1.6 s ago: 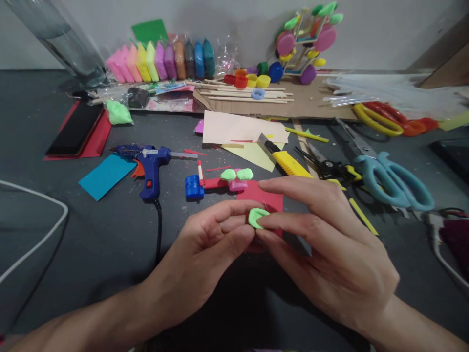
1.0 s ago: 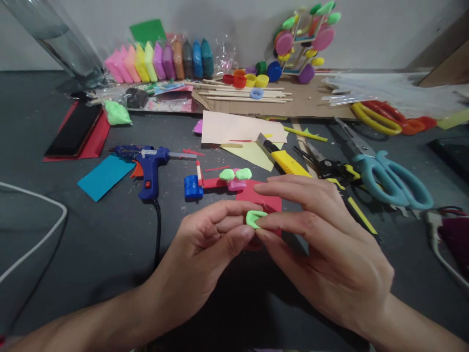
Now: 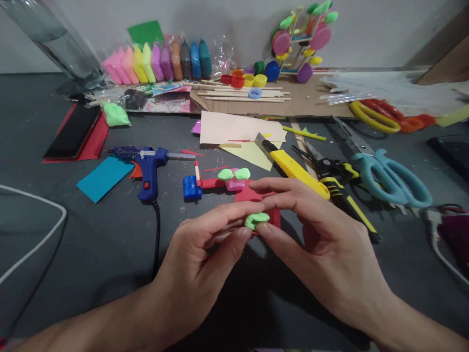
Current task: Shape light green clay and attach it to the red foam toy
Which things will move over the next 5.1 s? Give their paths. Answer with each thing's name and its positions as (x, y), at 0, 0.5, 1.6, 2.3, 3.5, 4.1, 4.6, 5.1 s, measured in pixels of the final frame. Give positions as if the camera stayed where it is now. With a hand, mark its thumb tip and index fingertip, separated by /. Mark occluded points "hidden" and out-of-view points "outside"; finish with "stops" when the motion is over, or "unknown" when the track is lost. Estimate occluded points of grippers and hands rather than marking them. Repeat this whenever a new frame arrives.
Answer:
left hand: (254, 225)/(276, 203) (251, 235)/(267, 200) (253, 226)/(267, 201) (252, 214)/(263, 203) (247, 214)/(272, 193) (246, 210)/(274, 196) (255, 215)/(267, 206) (261, 221)/(281, 216)
right hand: (256, 218)/(253, 212) (257, 220)/(253, 222) (257, 220)/(252, 220) (266, 214)/(259, 212) (262, 217)/(254, 217) (262, 219)/(248, 224) (262, 230)/(262, 224) (264, 231)/(257, 230)

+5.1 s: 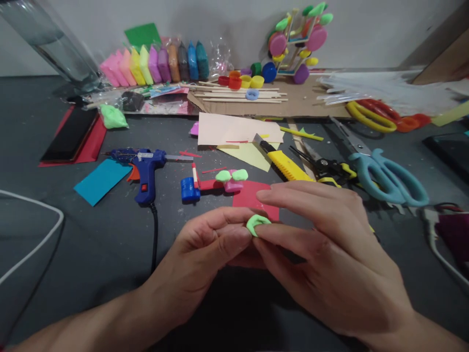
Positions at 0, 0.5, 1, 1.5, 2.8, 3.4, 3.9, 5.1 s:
small piece of light green clay: (257, 224) (256, 224) (257, 225) (254, 222) (247, 232) (244, 235) (240, 230) (233, 217)
left hand: (258, 223)/(277, 217) (258, 226)/(268, 218) (257, 224)/(276, 216) (253, 222)/(269, 214) (251, 220)/(265, 226) (259, 225)/(256, 234) (253, 218)/(251, 231) (238, 205)/(242, 209)
right hand: (261, 232)/(254, 231) (265, 232)/(259, 230) (256, 229)/(256, 228) (261, 232)/(255, 221) (245, 236)/(247, 221) (238, 245)/(239, 221) (250, 243)/(242, 216) (227, 249)/(228, 199)

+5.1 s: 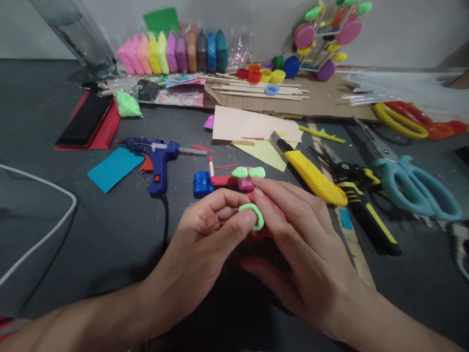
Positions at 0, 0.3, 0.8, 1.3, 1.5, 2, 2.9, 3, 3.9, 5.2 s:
small piece of light green clay: (253, 216) (251, 215) (252, 213) (246, 211) (249, 213) (254, 219) (256, 217) (254, 217) (262, 228) (260, 220)
left hand: (261, 204)/(265, 209) (259, 206)/(264, 212) (262, 206)/(271, 202) (256, 201)/(259, 210) (257, 202)/(260, 211) (268, 209)/(275, 211) (267, 209)/(267, 216) (268, 207)/(268, 214) (275, 224)/(274, 233) (272, 211)/(272, 218)
right hand: (243, 248)/(248, 197) (242, 242)/(246, 195) (244, 245)/(249, 194) (235, 246)/(241, 193) (236, 250)/(243, 193) (256, 257)/(251, 199) (253, 262)/(247, 197) (252, 261)/(247, 197) (274, 222)/(276, 231) (271, 231)/(260, 211)

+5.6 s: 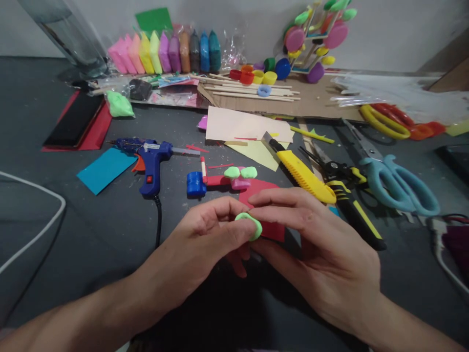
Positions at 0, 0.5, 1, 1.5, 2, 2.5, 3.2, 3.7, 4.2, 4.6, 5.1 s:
small piece of light green clay: (251, 225) (250, 221) (248, 222) (251, 224) (252, 225) (245, 215) (241, 212) (241, 212) (241, 212) stops
left hand: (269, 220)/(265, 234) (262, 212)/(255, 232) (263, 218)/(256, 238) (265, 219)/(275, 228) (265, 218)/(266, 230) (257, 209)/(259, 222) (251, 206)/(251, 220) (253, 207)/(259, 210) (253, 204)/(259, 212) (254, 208)/(253, 229) (251, 208)/(253, 229)
right hand: (251, 236)/(247, 217) (246, 246)/(236, 199) (246, 251)/(236, 203) (252, 234)/(241, 208) (253, 241)/(243, 212) (244, 270)/(252, 180) unknown

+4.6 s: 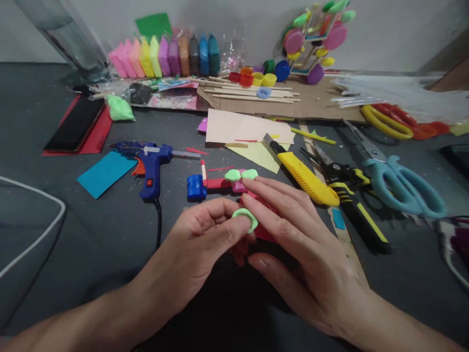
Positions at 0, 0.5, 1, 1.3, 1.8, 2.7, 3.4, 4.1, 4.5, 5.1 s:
small piece of light green clay: (246, 219) (245, 219) (246, 222) (247, 225) (248, 221) (249, 224) (254, 233) (247, 225) stops
left hand: (255, 212)/(255, 234) (253, 213)/(255, 234) (259, 218)/(271, 227) (260, 218)/(271, 240) (257, 216)/(273, 225) (258, 218)/(267, 237) (264, 227)/(281, 237) (259, 220)/(252, 241) (259, 220)/(259, 241) (261, 215)/(277, 235)
right hand: (249, 251)/(239, 199) (245, 259)/(235, 203) (255, 244)/(241, 209) (256, 244)/(243, 207) (257, 248)/(240, 207) (253, 247)/(236, 206) (249, 241)/(241, 215) (245, 245)/(233, 204) (255, 245)/(241, 211) (259, 248)/(242, 209)

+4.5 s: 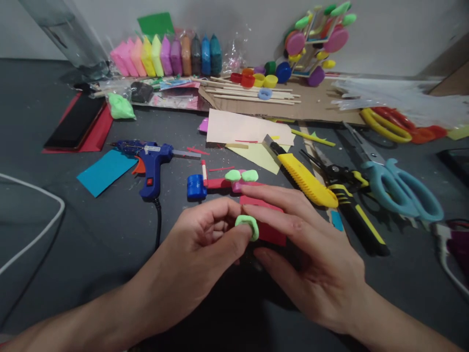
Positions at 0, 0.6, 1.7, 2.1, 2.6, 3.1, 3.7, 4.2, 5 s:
small piece of light green clay: (248, 226) (249, 225) (248, 227) (248, 225) (245, 222) (251, 228) (254, 239) (254, 240) (248, 228)
left hand: (258, 220)/(259, 242) (261, 216)/(276, 236) (259, 218)/(280, 230) (257, 219)/(278, 229) (253, 214)/(276, 226) (257, 224)/(264, 246) (262, 236)/(272, 260) (258, 236)/(259, 260) (255, 221)/(264, 264)
right hand: (254, 246)/(241, 211) (258, 248)/(242, 210) (255, 255)/(238, 212) (254, 259)/(237, 208) (246, 266)/(238, 201) (259, 240)/(248, 216) (262, 245)/(243, 225) (266, 246)/(240, 229) (247, 251)/(242, 216)

